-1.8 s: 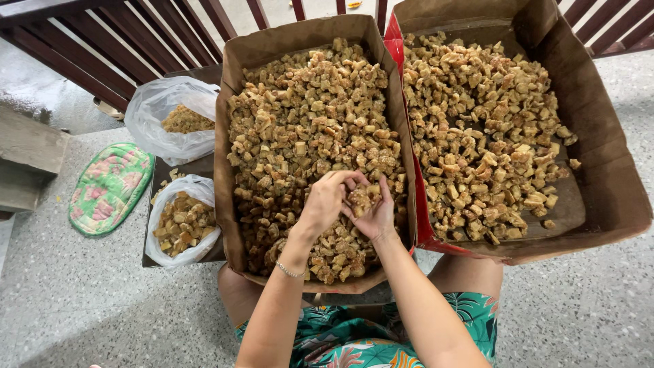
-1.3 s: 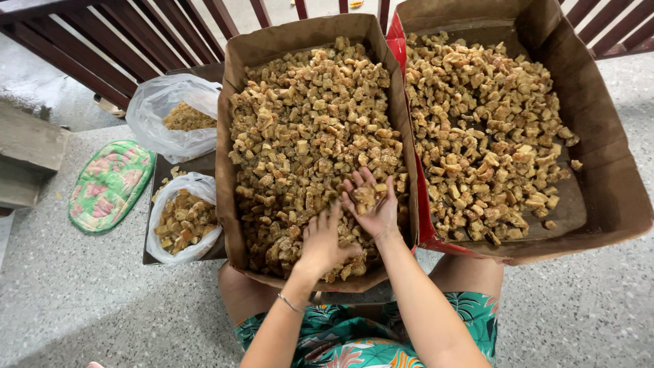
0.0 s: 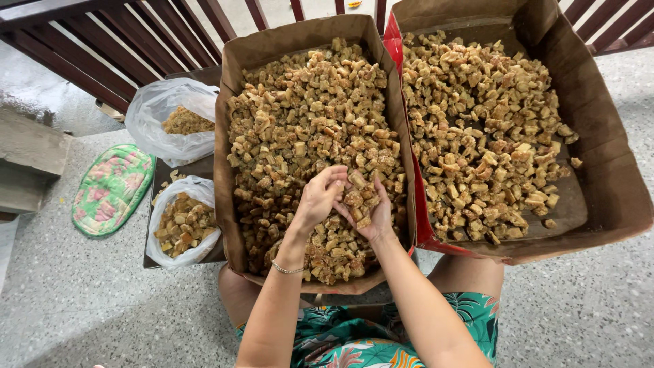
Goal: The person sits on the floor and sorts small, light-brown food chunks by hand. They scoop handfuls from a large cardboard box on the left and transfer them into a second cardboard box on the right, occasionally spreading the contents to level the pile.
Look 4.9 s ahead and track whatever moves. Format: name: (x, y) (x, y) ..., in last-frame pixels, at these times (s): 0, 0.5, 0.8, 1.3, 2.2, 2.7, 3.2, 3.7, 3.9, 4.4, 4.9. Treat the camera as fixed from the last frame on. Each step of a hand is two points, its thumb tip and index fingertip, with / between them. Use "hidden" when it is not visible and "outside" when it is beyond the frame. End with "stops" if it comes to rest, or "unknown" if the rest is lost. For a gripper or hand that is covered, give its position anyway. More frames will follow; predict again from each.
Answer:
handful of light-brown food chunks: (361, 198) (369, 193) (369, 193) (365, 193) (363, 197) (391, 182) (437, 155) hidden hidden hidden hidden
handful of light-brown food chunks: hidden hidden hidden hidden hidden hidden hidden (325, 208) (335, 199) (345, 202) (343, 194)
left hand: (338, 181)/(345, 166) (327, 215)/(329, 200) (340, 240)/(335, 213) (324, 228)/(332, 217) (335, 200)/(355, 178) (334, 283)/(327, 241) (328, 281)/(326, 240) (336, 218)/(316, 182) (334, 197)/(324, 175) (316, 184)/(325, 173) (345, 190)/(349, 179)
right hand: (377, 177)/(353, 170) (390, 176)/(366, 163) (390, 177)/(368, 165) (391, 178)/(365, 164) (383, 176)/(358, 167) (423, 156)/(390, 154) (437, 135)/(444, 128) (351, 186)/(338, 182) (357, 181)/(334, 181) (369, 178)/(343, 175) (381, 177)/(342, 175)

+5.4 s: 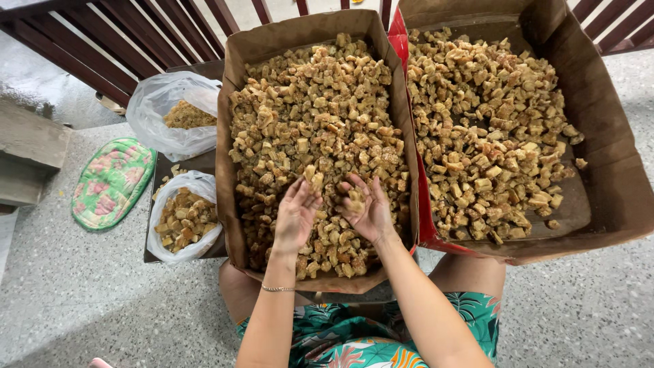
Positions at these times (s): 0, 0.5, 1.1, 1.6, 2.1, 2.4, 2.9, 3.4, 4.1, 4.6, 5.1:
left hand: (304, 182)/(313, 177) (321, 189)/(332, 185) (332, 197)/(323, 189) (335, 203)/(337, 191) (331, 195)/(338, 191) (346, 198)/(347, 190) (335, 191)/(338, 181) (339, 194)/(348, 189) (342, 207)/(343, 174) (342, 193)/(341, 185) (337, 189)/(339, 178)
right hand: (379, 177)/(351, 176) (356, 187)/(344, 182) (349, 194)/(351, 185) (360, 184)/(349, 185) (350, 193)/(343, 194) (353, 192)/(345, 192) (363, 186)/(351, 184) (384, 179)/(354, 177) (366, 183)/(352, 186) (351, 193)/(343, 188) (363, 186)/(346, 180)

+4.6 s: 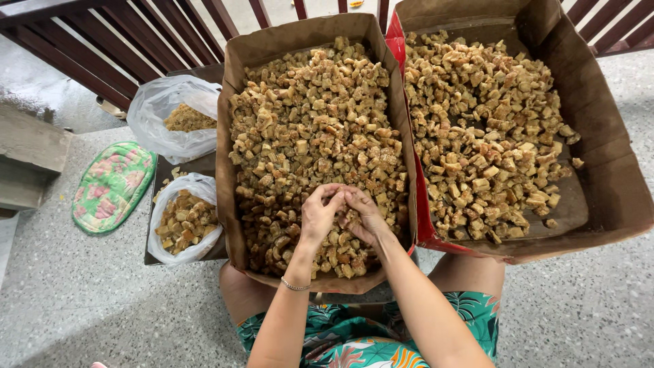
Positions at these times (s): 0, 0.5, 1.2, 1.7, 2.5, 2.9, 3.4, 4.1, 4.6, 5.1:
handful of light-brown food chunks: (350, 214) (353, 206) (410, 172) hidden hidden hidden hidden hidden hidden hidden
left hand: (340, 193)/(338, 185) (334, 189)/(336, 178) (338, 233)/(324, 203) (355, 252)/(339, 223) (334, 181)/(332, 178) (318, 167)/(334, 166) (319, 169)/(343, 168) (354, 214)/(351, 194) (333, 206)/(334, 184) (349, 196)/(346, 183)
right hand: (348, 193)/(340, 188) (360, 185)/(343, 180) (424, 157)/(420, 150) (479, 135)/(488, 127) (366, 179)/(342, 178) (368, 179)/(338, 181) (371, 177)/(339, 176) (359, 184)/(344, 175) (384, 177)/(347, 173) (373, 176)/(343, 177)

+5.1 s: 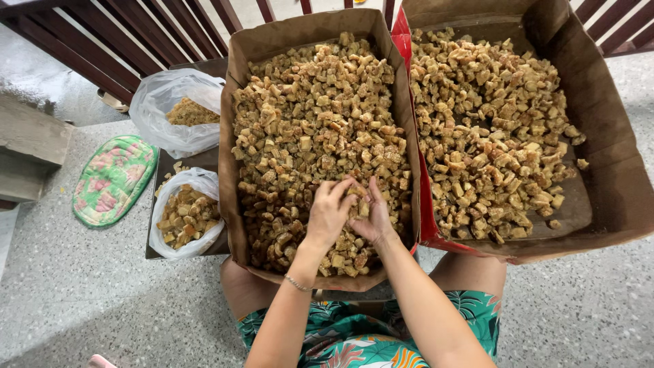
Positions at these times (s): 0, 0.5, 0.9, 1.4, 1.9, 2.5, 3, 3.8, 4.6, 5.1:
single light-brown food chunk: hidden (349, 195) (266, 211) (174, 230) hidden hidden hidden hidden hidden hidden
single light-brown food chunk: hidden hidden hidden hidden hidden (275, 210) (161, 232) hidden hidden hidden
left hand: (353, 197)/(349, 184) (346, 201)/(341, 188) (271, 216)/(268, 207) (178, 230)/(168, 219) (297, 238)/(274, 204) (295, 224)/(292, 216) (169, 234)/(159, 225) (304, 241)/(288, 215) (301, 179)/(318, 178) (311, 194)/(322, 189)
right hand: (377, 177)/(347, 177) (380, 177)/(352, 173) (374, 179)/(355, 177) (369, 181)/(352, 179) (372, 181)/(356, 176) (373, 182)/(357, 177) (369, 181)/(355, 177) (373, 180)/(355, 175) (369, 181)/(348, 175) (364, 182)/(347, 180)

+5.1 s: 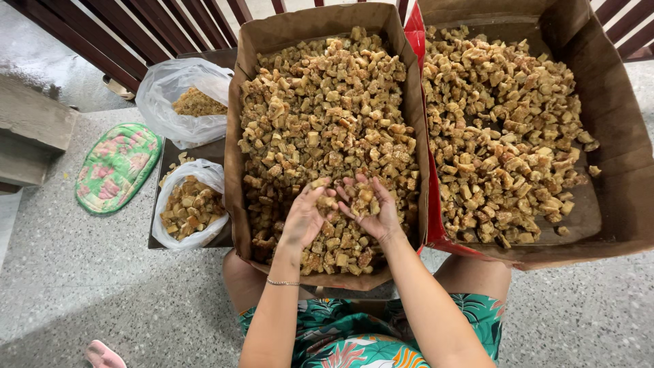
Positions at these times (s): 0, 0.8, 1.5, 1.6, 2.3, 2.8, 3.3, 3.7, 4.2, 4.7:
handful of light-brown food chunks: (362, 199) (362, 201) (366, 198) (366, 198) (364, 198) (504, 147) hidden hidden hidden hidden
left hand: (321, 187)/(332, 183) (338, 185)/(347, 189) (322, 184)/(335, 178) (323, 185)/(335, 181) (342, 198)/(341, 191) (311, 218)/(303, 206) (330, 209)/(308, 186) (310, 199)/(307, 194) (328, 184)/(333, 184) (348, 204)/(344, 190)
right hand: (374, 178)/(357, 175) (382, 177)/(354, 174) (390, 175)/(364, 170) (391, 176)/(364, 170) (386, 178)/(362, 173) (518, 122)/(518, 114) (428, 153)/(427, 152) (371, 188)/(362, 185) (375, 182)/(348, 180) (401, 179)/(364, 170)

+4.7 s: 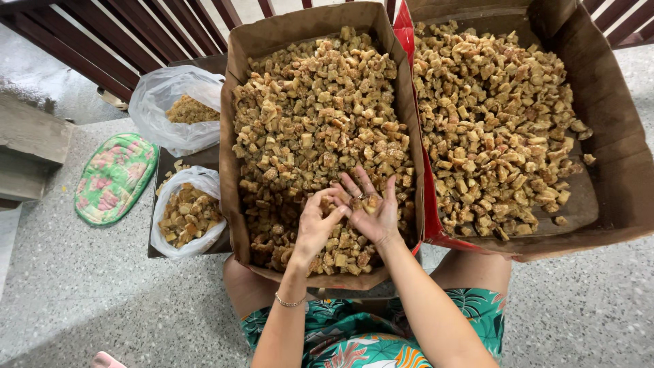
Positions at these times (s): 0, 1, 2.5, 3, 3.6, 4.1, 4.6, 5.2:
handful of light-brown food chunks: (363, 205) (357, 206) (358, 205) (358, 204) (356, 209) (455, 151) hidden hidden
left hand: (342, 204)/(337, 189) (346, 204)/(342, 194) (337, 199)/(340, 187) (328, 172)/(343, 170) (343, 189)/(342, 170) (315, 262)/(287, 223) (322, 273)/(311, 234) (328, 229)/(316, 207)
right hand: (394, 176)/(356, 168) (366, 182)/(347, 181) (370, 196)/(348, 175) (374, 179)/(348, 180) (369, 181)/(346, 181) (471, 129)/(461, 134) (410, 140)/(405, 143) (376, 173)/(366, 170)

